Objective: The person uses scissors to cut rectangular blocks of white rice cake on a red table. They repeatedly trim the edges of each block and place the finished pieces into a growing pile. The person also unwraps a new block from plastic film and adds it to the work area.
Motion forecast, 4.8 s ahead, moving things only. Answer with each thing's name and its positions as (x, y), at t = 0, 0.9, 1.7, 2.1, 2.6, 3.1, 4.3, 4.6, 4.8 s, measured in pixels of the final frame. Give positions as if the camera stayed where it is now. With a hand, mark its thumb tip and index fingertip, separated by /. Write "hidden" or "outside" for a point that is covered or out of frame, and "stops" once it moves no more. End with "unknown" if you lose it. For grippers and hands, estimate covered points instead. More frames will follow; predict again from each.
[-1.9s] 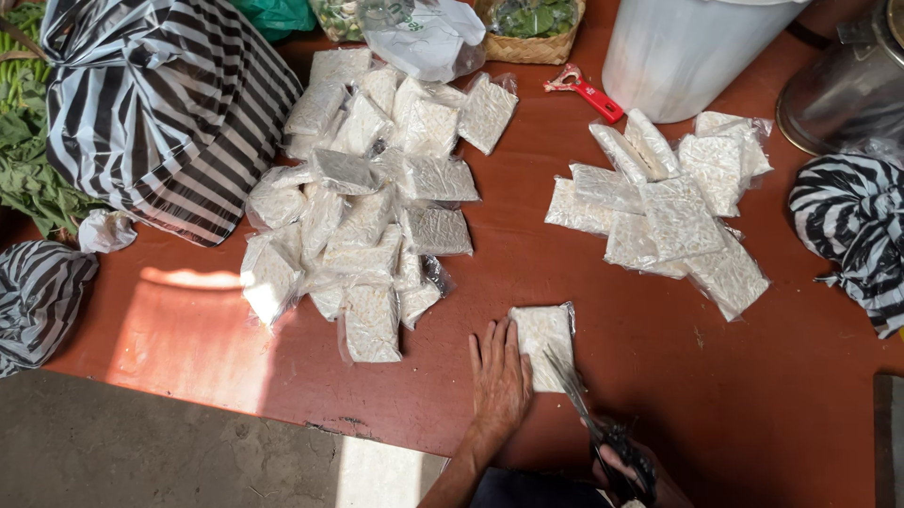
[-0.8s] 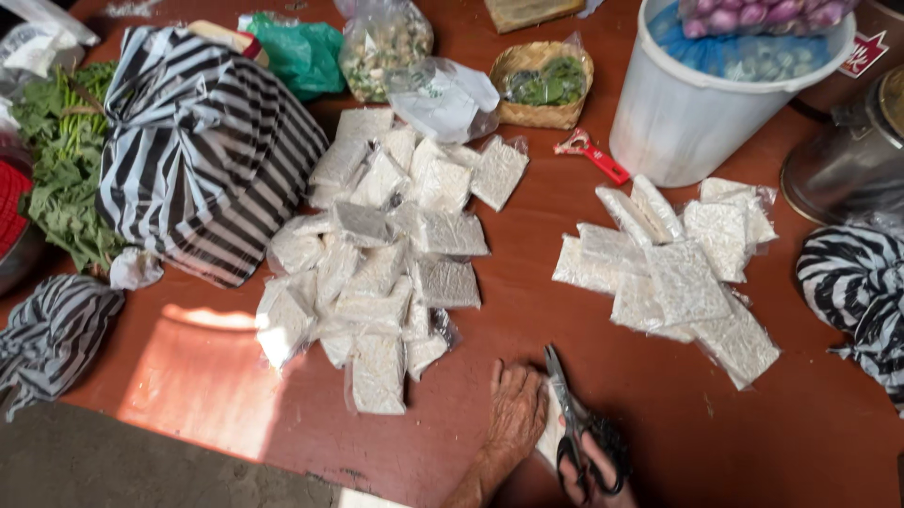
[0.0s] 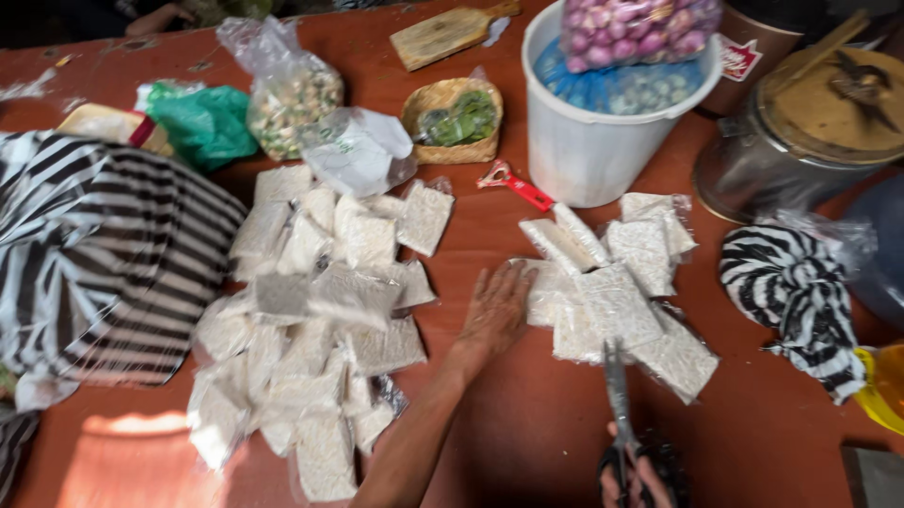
black-handled scissors: (623, 430) outside outside (541, 463) outside (558, 506) (563, 507) (550, 503) (553, 505)
plastic-wrapped white block: (548, 278) (529, 479) (526, 477) (534, 478) (533, 474) (538, 473) (545, 488) (547, 477) (546, 474)
left hand: (519, 309)/(530, 270) (496, 488)/(491, 449) (504, 501)/(495, 464) (507, 505)/(502, 468) (505, 501)/(498, 463) (507, 501)/(503, 462) (529, 488)/(516, 446) (512, 457)/(509, 445) (508, 450)/(511, 454)
right hand: (642, 456)/(614, 429) outside outside (548, 487)/(538, 476) outside outside outside outside/(532, 500) outside/(536, 502)

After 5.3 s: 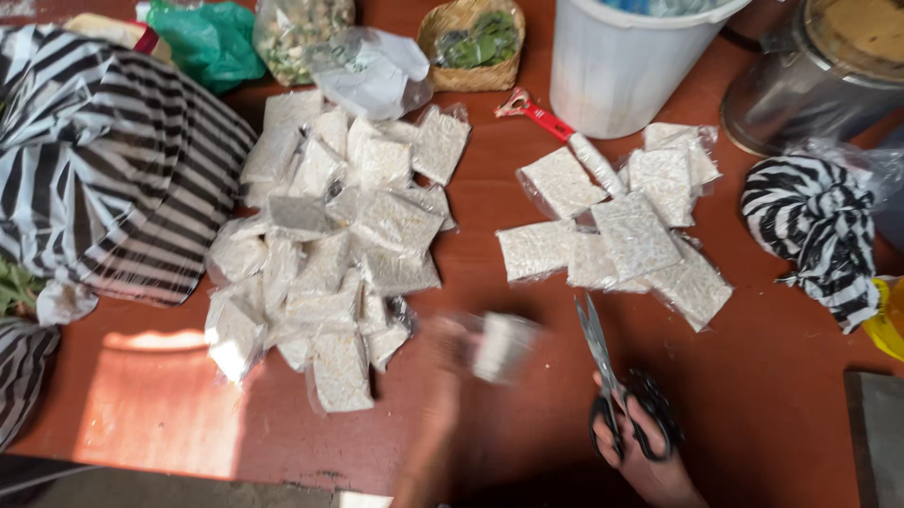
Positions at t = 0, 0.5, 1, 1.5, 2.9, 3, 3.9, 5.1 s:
black-handled scissors: (612, 387) (626, 413) (595, 451) (587, 466) (527, 390) (520, 357) (555, 455) (619, 395)
plastic-wrapped white block: (501, 347) (328, 242) stops
plastic-wrapped white block: (535, 250) (561, 242) (535, 362) (529, 372) (518, 369) (518, 370) (533, 395) (533, 382)
left hand: (448, 326)/(461, 336) (557, 275)/(564, 222) (535, 385)/(518, 341) (509, 376)/(496, 347) (494, 377)/(483, 342) (493, 378)/(482, 343) (511, 385)/(501, 344) (504, 336)/(510, 341)
right hand: (634, 398)/(597, 380) (643, 436)/(617, 408) (608, 486)/(595, 452) (600, 491)/(587, 467) (519, 398)/(526, 398) (515, 373)/(518, 376) (559, 481)/(552, 485) (639, 417)/(609, 393)

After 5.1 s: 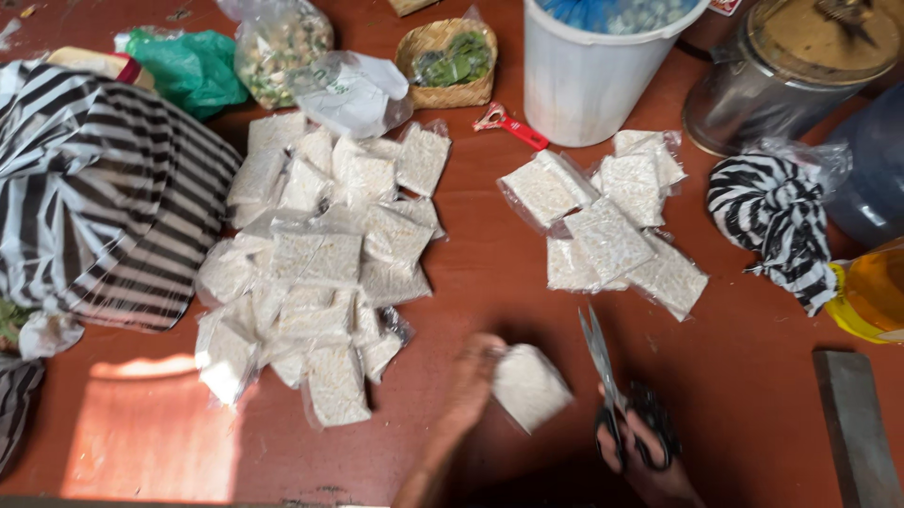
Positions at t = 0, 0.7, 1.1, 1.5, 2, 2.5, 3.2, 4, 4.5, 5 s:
black-handled scissors: (613, 394) (681, 320) (587, 384) (600, 407) (607, 452) (585, 484) (595, 470) (585, 452) (579, 408) (597, 458)
plastic-wrapped white block: (530, 387) (370, 227) stops
plastic-wrapped white block: (609, 237) (618, 241) (542, 300) (522, 311) (542, 380) (541, 390) (544, 382) (547, 383) (544, 394) (550, 400)
left hand: (499, 342)/(505, 347) (601, 249)/(590, 225) (506, 321)/(536, 322) (504, 325)/(496, 317) (525, 431)/(524, 397) (516, 394)/(512, 362) (524, 393)/(514, 358) (523, 393)/(513, 359) (521, 402)/(508, 368) (527, 386)/(521, 345)
right hand: (634, 414)/(604, 392) (675, 324)/(665, 315) (597, 417)/(588, 393) (610, 424)/(595, 409) (618, 465)/(606, 443) (593, 487)/(587, 462) (601, 481)/(596, 457) (586, 468)/(580, 445) (581, 438)/(579, 438) (607, 485)/(602, 472)

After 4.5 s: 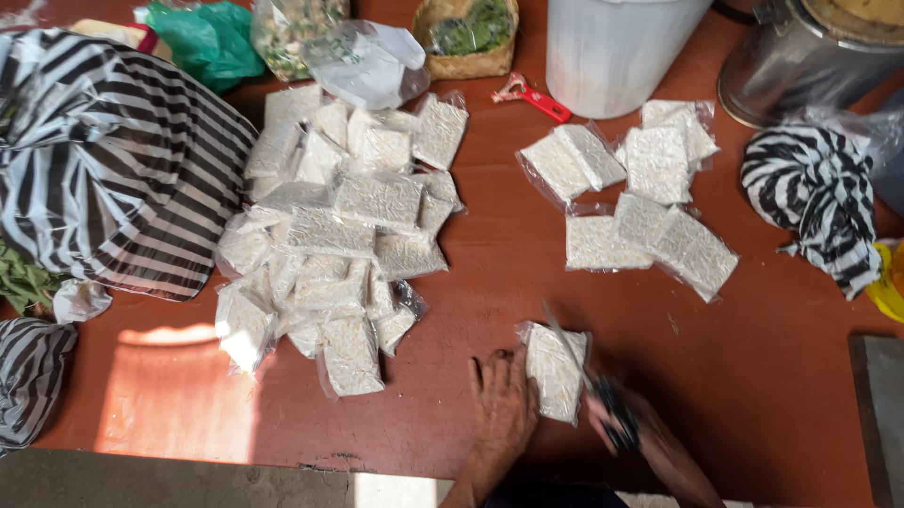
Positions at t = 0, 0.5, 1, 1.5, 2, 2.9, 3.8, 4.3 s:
black-handled scissors: (590, 385) (608, 435) (567, 364) (660, 327) (672, 324) (662, 329) (617, 400) (604, 460)
plastic-wrapped white block: (555, 371) (561, 377) (550, 379) (572, 402) (378, 208) stops
plastic-wrapped white block: (590, 157) (590, 157) (590, 157) (590, 157) (590, 157) (555, 309) (528, 373) (535, 376)
plastic-wrapped white block: (555, 167) (555, 167) (555, 167) (555, 167) (555, 167) (556, 272) (515, 293) (515, 293)
plastic-wrapped white block: (605, 243) (605, 243) (605, 243) (605, 243) (605, 243) (578, 364) (624, 299) (624, 299)
plastic-wrapped white block: (640, 222) (640, 222) (640, 222) (640, 222) (640, 222) (599, 323) (658, 256) (658, 256)
plastic-wrapped white block: (696, 254) (696, 254) (696, 254) (696, 254) (696, 254) (636, 324) (723, 268) (723, 268)
left hand: (532, 378)/(518, 344) (537, 362)/(533, 321) (541, 361)/(535, 333) (539, 351)/(538, 355) (546, 161)/(535, 140) (543, 285)/(542, 252) (500, 352)/(495, 320) (509, 382)/(498, 352)
right hand: (592, 415)/(590, 415) (617, 462)/(613, 450) (582, 376)/(572, 397) (679, 342)/(643, 323) (675, 334)/(660, 317) (655, 349)/(663, 323) (618, 429)/(618, 395) (634, 478)/(613, 468)

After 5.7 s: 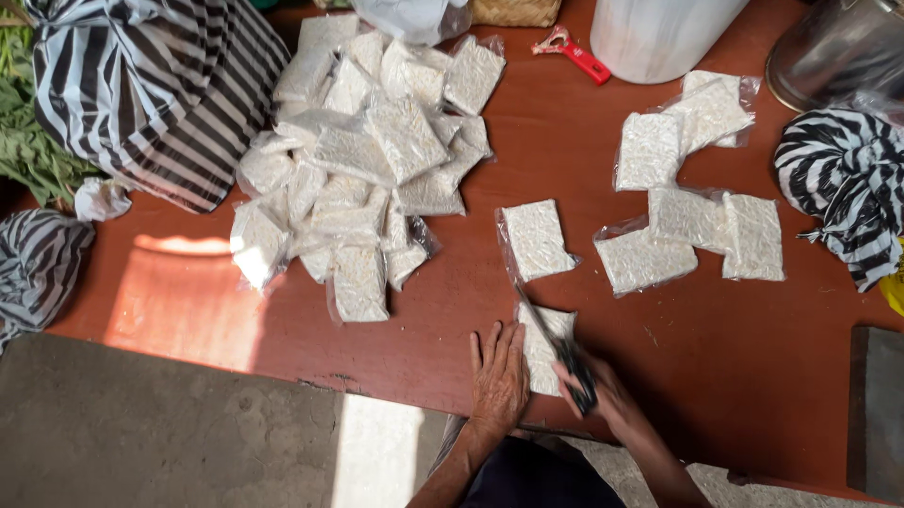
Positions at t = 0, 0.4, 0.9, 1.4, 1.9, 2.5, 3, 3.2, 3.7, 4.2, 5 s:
black-handled scissors: (561, 350) (588, 419) (582, 431) (588, 418) (587, 395) (578, 374) (628, 318) (605, 294) (618, 384) (606, 419) (599, 349)
plastic-wrapped white block: (545, 350) (543, 364) (554, 371) (569, 383) (578, 365) (564, 353) (443, 262) (383, 288) stops
plastic-wrapped white block: (535, 238) (535, 238) (535, 238) (535, 238) (535, 238) (535, 238) (535, 238) (535, 238) (553, 323) (556, 335) (559, 333)
left hand: (521, 363)/(520, 329) (522, 355)/(518, 315) (530, 354)/(520, 318) (537, 350)/(532, 331) (543, 350)/(544, 339) (527, 336)/(528, 332) (389, 237)/(391, 235) (463, 225)/(448, 194) (538, 341)/(527, 301) (537, 349)/(526, 312) (537, 346)/(528, 312)
right hand: (553, 364)/(557, 369) (579, 402)/(576, 404) (586, 436)/(581, 441) (593, 430)/(585, 422) (603, 410)/(584, 423) (597, 387)/(571, 376) (634, 331)/(623, 322) (601, 312)/(601, 311) (610, 397)/(608, 375) (607, 432)/(605, 409) (592, 370)/(587, 357)

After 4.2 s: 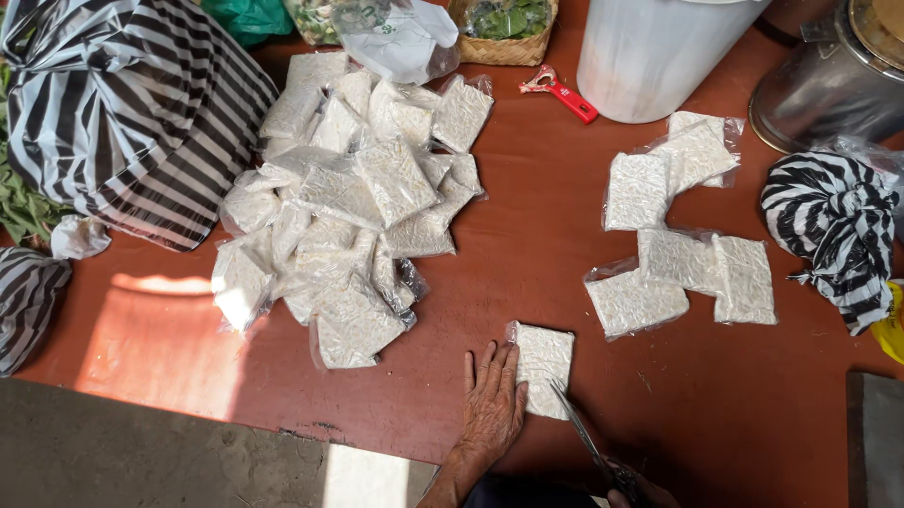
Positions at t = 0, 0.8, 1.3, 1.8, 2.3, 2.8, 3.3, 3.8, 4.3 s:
black-handled scissors: (596, 454) (587, 382) (564, 388) (585, 443) (572, 403) (596, 452) (589, 428) (576, 380) (624, 351)
plastic-wrapped white block: (542, 370) (546, 367) (545, 369) (544, 368) (549, 372) (545, 376) (565, 386) (582, 361) (583, 395)
left hand: (524, 384)/(513, 346) (523, 381)/(515, 346) (522, 382)/(515, 347) (521, 383)/(512, 348) (521, 382)/(514, 348) (521, 358)/(529, 318) (547, 373)/(537, 338) (545, 352)/(539, 334) (550, 361)/(545, 358)
right hand: (596, 469)/(594, 443) (581, 405)/(575, 390) (566, 402)/(561, 402) (581, 435)/(578, 425) (570, 415)/(568, 420) (605, 449)/(603, 450) (593, 442)/(586, 432) (588, 382)/(578, 403) (646, 365)/(609, 350)

